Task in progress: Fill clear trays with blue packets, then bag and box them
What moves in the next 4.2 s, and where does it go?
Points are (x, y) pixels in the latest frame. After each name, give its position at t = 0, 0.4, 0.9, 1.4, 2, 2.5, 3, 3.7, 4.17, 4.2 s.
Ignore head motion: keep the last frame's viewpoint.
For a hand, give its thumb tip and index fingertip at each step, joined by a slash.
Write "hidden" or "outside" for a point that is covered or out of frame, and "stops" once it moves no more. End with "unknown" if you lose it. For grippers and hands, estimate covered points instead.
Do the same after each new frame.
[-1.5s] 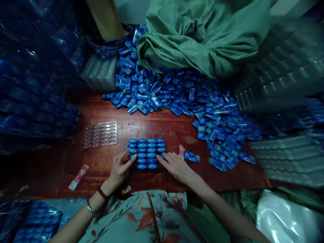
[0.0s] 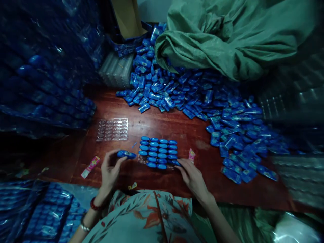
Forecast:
blue packet: (126, 155) (140, 158) (139, 158) (153, 144) stops
blue packet: (176, 163) (173, 163) (169, 161) (181, 151) stops
blue packet: hidden hidden hidden hidden hidden (150, 116) (150, 116) (137, 129) (140, 130) (140, 130)
blue packet: hidden hidden hidden hidden hidden hidden (172, 116) (174, 117) (203, 145) (204, 147)
left hand: (124, 156)/(121, 150) (136, 163)/(143, 158) (135, 164)/(144, 158) (151, 135)/(155, 133) (160, 114)/(160, 106) (151, 101)/(152, 98) (150, 109)/(155, 107) (134, 130)/(139, 125) (175, 101)/(177, 100) (178, 101)/(180, 99)
right hand: (179, 167)/(174, 160) (185, 171)/(173, 162) (174, 167)/(166, 164) (181, 152)/(178, 147) (168, 112)/(163, 107) (183, 107)/(179, 107) (176, 120)/(174, 115) (175, 121)/(177, 120) (205, 147)/(207, 146) (205, 148)/(206, 147)

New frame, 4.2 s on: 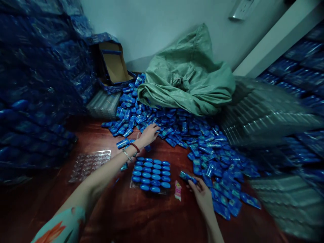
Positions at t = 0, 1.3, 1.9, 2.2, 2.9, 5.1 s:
blue packet: (188, 178) (165, 192) (164, 191) hidden hidden hidden
blue packet: (158, 132) (133, 189) (133, 186) hidden hidden hidden
left hand: (159, 132)/(161, 130) (127, 197)/(134, 192) (130, 193)/(136, 185) (140, 174)/(137, 158) (141, 173)/(140, 158) unknown
right hand: (189, 179)/(190, 178) (172, 197)/(162, 191) (165, 198)/(163, 187) (163, 192)/(163, 178) (164, 194)/(158, 193) outside/(8, 63)

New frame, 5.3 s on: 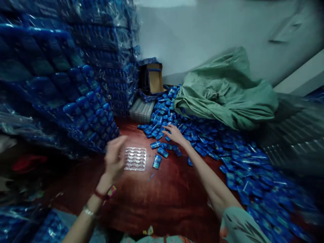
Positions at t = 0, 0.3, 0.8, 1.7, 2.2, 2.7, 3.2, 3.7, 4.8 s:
clear plastic tray: (134, 159) (128, 162) (163, 180) (187, 191) stops
left hand: (124, 148)/(125, 135) (149, 160)/(147, 151) (189, 186)/(184, 171) (184, 155)/(182, 145) (172, 153)/(176, 148) (156, 150)/(156, 151) (167, 146)/(168, 145) (173, 147)/(174, 144) (170, 175)/(169, 169)
right hand: (162, 130)/(163, 128) (170, 144)/(169, 138) (201, 169)/(196, 164) (196, 149)/(192, 145) (196, 163)/(190, 153) (207, 172)/(201, 168) (203, 166)/(198, 163) (187, 150)/(184, 142) (195, 164)/(192, 157)

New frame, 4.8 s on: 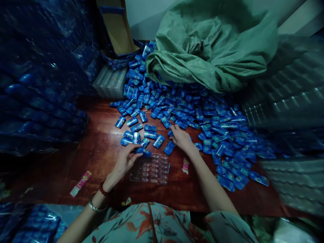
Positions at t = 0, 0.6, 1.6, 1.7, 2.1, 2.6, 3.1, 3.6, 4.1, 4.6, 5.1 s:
blue packet: (144, 153) (151, 153) (149, 159) (153, 159) stops
blue packet: (171, 134) (161, 154) (158, 161) (162, 161) stops
blue packet: (159, 141) (159, 141) (159, 141) (159, 141) (159, 141) (140, 168) (151, 165) (153, 163) stops
blue packet: hidden (170, 144) (170, 144) (170, 144) (170, 146) (165, 168) (160, 166) stops
blue packet: hidden hidden hidden hidden hidden (165, 124) (165, 124) (165, 124) (164, 123) (138, 157) (145, 165)
blue packet: hidden (185, 140) (185, 140) (185, 140) (185, 140) (185, 140) (185, 140) (185, 140) (182, 142) (183, 142) (179, 171)
left hand: (142, 153)/(141, 147) (141, 157)/(150, 153) (152, 156)/(155, 147) (154, 143)/(157, 140) (157, 145)/(164, 135) (135, 170)/(135, 167) (146, 172)/(152, 171) (151, 165)/(155, 158) (165, 125)/(166, 125) (138, 162)/(135, 146) (144, 167)/(143, 162)
right hand: (172, 136)/(170, 130) (166, 160)/(159, 154) (164, 159)/(161, 147) (172, 151)/(168, 144) (173, 150)/(168, 145) (172, 173)/(166, 166) (163, 171)/(156, 164) (164, 168)/(160, 158) (186, 145)/(180, 137) (186, 148)/(183, 141) (186, 171)/(185, 166)

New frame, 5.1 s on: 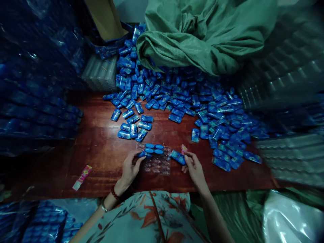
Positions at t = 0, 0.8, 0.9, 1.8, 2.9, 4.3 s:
blue packet: (178, 157) (166, 164) (165, 160) (158, 150) (157, 152) (157, 152)
blue packet: hidden hidden (142, 134) (142, 134) (130, 135) (147, 156)
blue packet: hidden (176, 118) (176, 118) (176, 118) (176, 149) (157, 159)
left hand: (143, 156)/(142, 152) (142, 160)/(152, 156) (141, 161)/(151, 156) (146, 155)/(153, 149) (130, 136)/(130, 131) (144, 161)/(153, 155)
right hand: (185, 156)/(183, 153) (172, 164)/(169, 162) (169, 164)/(166, 158) (157, 155)/(152, 151) (179, 152)/(181, 147) (158, 164)/(153, 159)

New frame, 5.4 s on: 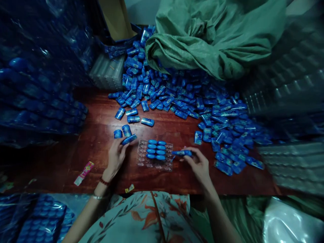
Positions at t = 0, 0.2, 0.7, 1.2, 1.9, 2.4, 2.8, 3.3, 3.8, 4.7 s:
blue packet: (129, 140) (133, 159) (150, 163) (151, 160) hidden hidden (149, 159) stops
blue packet: (182, 153) (166, 165) (161, 164) (161, 161) hidden hidden (159, 160) stops
blue packet: (118, 134) (118, 134) (118, 134) (118, 134) (118, 135) (118, 153) (147, 165) stops
blue packet: (127, 130) (127, 130) (127, 130) (127, 130) (126, 131) (134, 142) (168, 167) (159, 168) stops
blue packet: (134, 119) (134, 119) (134, 119) (134, 119) (134, 119) (134, 119) (134, 119) (134, 119) (134, 119) (128, 144)
blue packet: (147, 122) (147, 122) (147, 122) (147, 122) (147, 122) (147, 122) (147, 122) (147, 122) (147, 122) (171, 142)
left hand: (127, 143)/(127, 138) (127, 164)/(127, 156) (143, 168)/(151, 160) (152, 168)/(156, 165) (123, 138)/(115, 127) (119, 154)/(116, 151) (143, 168)/(151, 165) (148, 175)/(154, 169) (132, 121)/(127, 118) (130, 146)/(129, 140)
right hand: (184, 154)/(184, 149) (170, 170)/(169, 165) (169, 168)/(160, 162) (163, 166)/(158, 163) (129, 132)/(125, 127) (139, 142)/(134, 140) (171, 171)/(168, 165) (162, 174)/(155, 170) (159, 131)/(157, 127) (176, 144)/(172, 140)

